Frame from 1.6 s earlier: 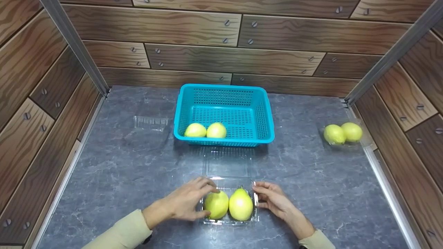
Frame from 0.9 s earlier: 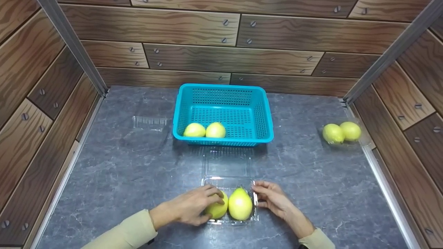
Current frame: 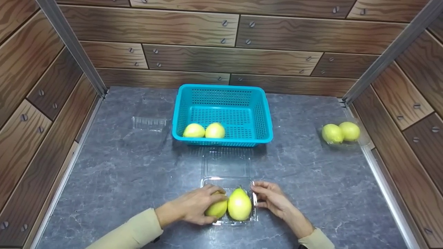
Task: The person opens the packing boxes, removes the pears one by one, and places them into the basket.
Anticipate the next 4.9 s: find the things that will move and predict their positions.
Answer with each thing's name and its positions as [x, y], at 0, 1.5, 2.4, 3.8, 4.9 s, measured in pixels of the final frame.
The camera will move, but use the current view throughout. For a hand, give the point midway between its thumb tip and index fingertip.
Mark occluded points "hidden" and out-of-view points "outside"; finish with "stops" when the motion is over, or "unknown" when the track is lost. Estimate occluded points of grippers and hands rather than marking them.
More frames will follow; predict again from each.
yellow-green pear: [217, 206] [214, 177] [214, 131] [199, 114] hidden
left hand: [229, 210] [227, 183] [226, 138] [213, 116] [218, 117]

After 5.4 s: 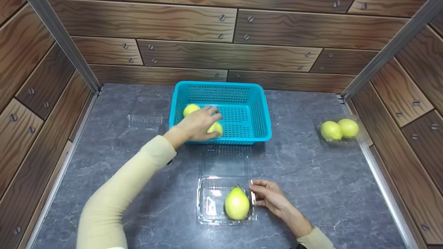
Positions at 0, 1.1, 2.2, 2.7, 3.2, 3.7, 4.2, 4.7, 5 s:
yellow-green pear: [237, 204] [237, 204] [238, 205] [240, 206] [240, 206] [240, 205] [239, 200] [238, 185] [236, 171]
left hand: [229, 130] [243, 185] [249, 211] [250, 212] [248, 211] [248, 211] [246, 206] [245, 191] [243, 178]

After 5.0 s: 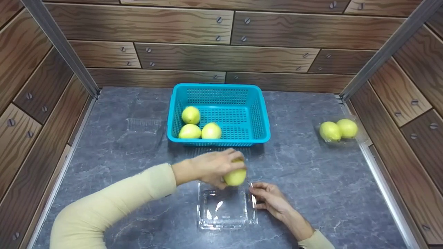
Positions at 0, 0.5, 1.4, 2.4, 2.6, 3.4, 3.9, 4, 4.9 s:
yellow-green pear: [235, 173] [229, 148] [217, 114] [214, 112] stops
open clear plastic clamshell box: [226, 194] [226, 194] [226, 194] [226, 194] [226, 194] [229, 194] [234, 192] [234, 191] [238, 190]
left hand: [242, 180] [238, 155] [228, 119] [224, 115] [225, 116] [224, 115] [222, 118] [221, 120] [213, 143]
right hand: [255, 190] [256, 190] [256, 191] [256, 191] [256, 191] [259, 191] [263, 189] [263, 189] [268, 184]

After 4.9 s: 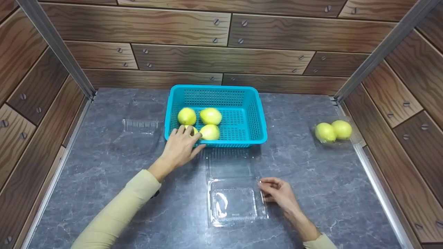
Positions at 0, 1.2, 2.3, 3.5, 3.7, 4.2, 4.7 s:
open clear plastic clamshell box: [235, 191] [235, 191] [243, 191] [278, 188] [283, 185] [287, 175] [289, 162]
right hand: [265, 185] [235, 218] [238, 229] [274, 224] [279, 220] [286, 204] [288, 188]

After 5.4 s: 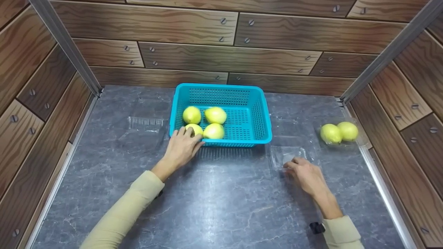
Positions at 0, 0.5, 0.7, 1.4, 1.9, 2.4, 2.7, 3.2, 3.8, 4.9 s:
open clear plastic clamshell box: [293, 147] [289, 137] [289, 134] [286, 126] stops
right hand: [290, 171] [289, 159] [287, 155] [286, 146] [284, 143] [293, 140] [305, 139] [324, 140] [340, 141] [340, 147]

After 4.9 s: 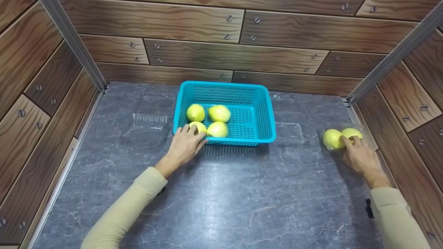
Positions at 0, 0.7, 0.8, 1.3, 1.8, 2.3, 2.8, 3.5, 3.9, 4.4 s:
closed clear plastic box with two pears: [343, 140] [339, 149] [339, 151] [338, 159] [330, 166] [320, 169] [302, 170] [283, 172] [270, 172] [258, 173]
right hand: [345, 148] [340, 159] [340, 162] [339, 170] [329, 178] [317, 181] [300, 185] [279, 185] [268, 187] [255, 188]

